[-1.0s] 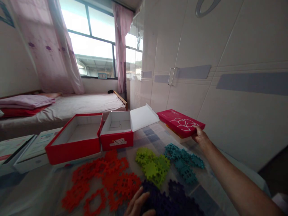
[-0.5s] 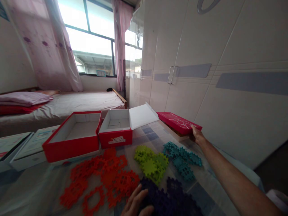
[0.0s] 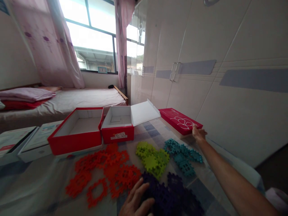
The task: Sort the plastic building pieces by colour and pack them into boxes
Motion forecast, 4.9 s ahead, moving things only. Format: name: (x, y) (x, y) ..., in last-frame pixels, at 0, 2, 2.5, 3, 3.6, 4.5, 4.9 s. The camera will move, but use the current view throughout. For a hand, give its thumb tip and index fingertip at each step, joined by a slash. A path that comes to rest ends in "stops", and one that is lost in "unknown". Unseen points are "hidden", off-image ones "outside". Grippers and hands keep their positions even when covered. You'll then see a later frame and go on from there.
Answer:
flat crimson box with flower logo: (180, 121) (186, 126) (188, 125) stops
bunch of teal building pieces: (175, 148) (175, 148) (175, 148) (175, 148) (175, 149) (190, 133) (155, 123)
right hand: (194, 125)/(198, 126) (189, 121)/(193, 119) (189, 123)/(189, 123) unknown

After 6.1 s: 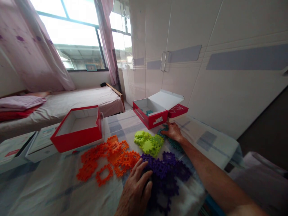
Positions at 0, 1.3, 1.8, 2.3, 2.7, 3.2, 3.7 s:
bunch of teal building pieces: (165, 130) (177, 125) (158, 103) hidden hidden hidden hidden
bunch of teal building pieces: (177, 146) (177, 146) (177, 146) (177, 146) (182, 145) (186, 137) (187, 132)
right hand: (162, 132)/(166, 123) (178, 121)/(176, 121) (158, 101)/(157, 100) (176, 137)/(176, 129) (179, 146)/(180, 138) (186, 140)/(186, 135) (186, 136)/(186, 136)

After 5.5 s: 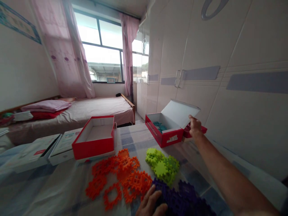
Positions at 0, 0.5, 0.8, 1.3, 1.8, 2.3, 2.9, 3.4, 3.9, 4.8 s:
lidless red box with white interior: (95, 136) (95, 136) (95, 136) (95, 136) (95, 136) (95, 136) (95, 136) (95, 130) (202, 125) (233, 169)
right hand: (189, 113)/(190, 117) (183, 105)/(180, 110) (167, 119)/(167, 117) (162, 131)/(159, 124) (162, 131)/(160, 124) (158, 133)/(156, 127) (117, 148)/(113, 134) (99, 138)/(106, 132) (250, 167)/(247, 161) (276, 184)/(283, 195)

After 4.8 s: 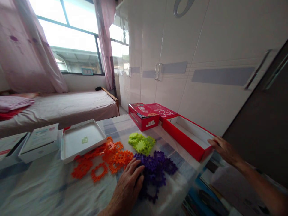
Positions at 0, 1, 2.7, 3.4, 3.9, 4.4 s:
bunch of lime green building pieces: (142, 143) (138, 142) hidden (194, 135) hidden hidden
bunch of lime green building pieces: hidden hidden (153, 146) (151, 144) (149, 142) (185, 121)
right hand: (209, 139)/(212, 145) (139, 147)/(141, 133) unknown

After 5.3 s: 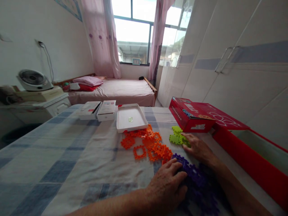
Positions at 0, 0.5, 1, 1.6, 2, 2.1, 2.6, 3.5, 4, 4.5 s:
bunch of lime green building pieces: (179, 139) (183, 136) (268, 137) hidden hidden hidden hidden hidden hidden hidden
bunch of lime green building pieces: hidden hidden (197, 155) (197, 155) (197, 154) (199, 154) (178, 130) (171, 129) (185, 127) (261, 150)
left hand: (187, 190)/(190, 178) (184, 189)/(190, 177) (181, 187)/(188, 177) stops
right hand: (184, 144)/(180, 134) (189, 139)/(184, 136) (268, 138)/(265, 131) (215, 160)/(212, 151) (201, 156)/(195, 146) (199, 157)/(194, 149) (177, 132)/(178, 131) (169, 135)/(173, 128) (181, 129)/(183, 124) unknown

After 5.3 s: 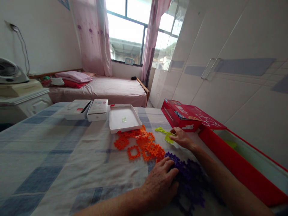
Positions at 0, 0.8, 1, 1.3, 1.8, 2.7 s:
lime green square building piece: (170, 138) (169, 140) (166, 137) (165, 136) (243, 134) hidden
small lime green building piece: (160, 130) (169, 128) (167, 134) (164, 132) (176, 132) hidden
left hand: (178, 185)/(181, 173) (173, 183)/(180, 172) stops
right hand: (169, 136)/(169, 133) (169, 132)/(169, 127) (167, 140)/(169, 131) (165, 140)/(165, 135) (237, 134)/(238, 131) unknown

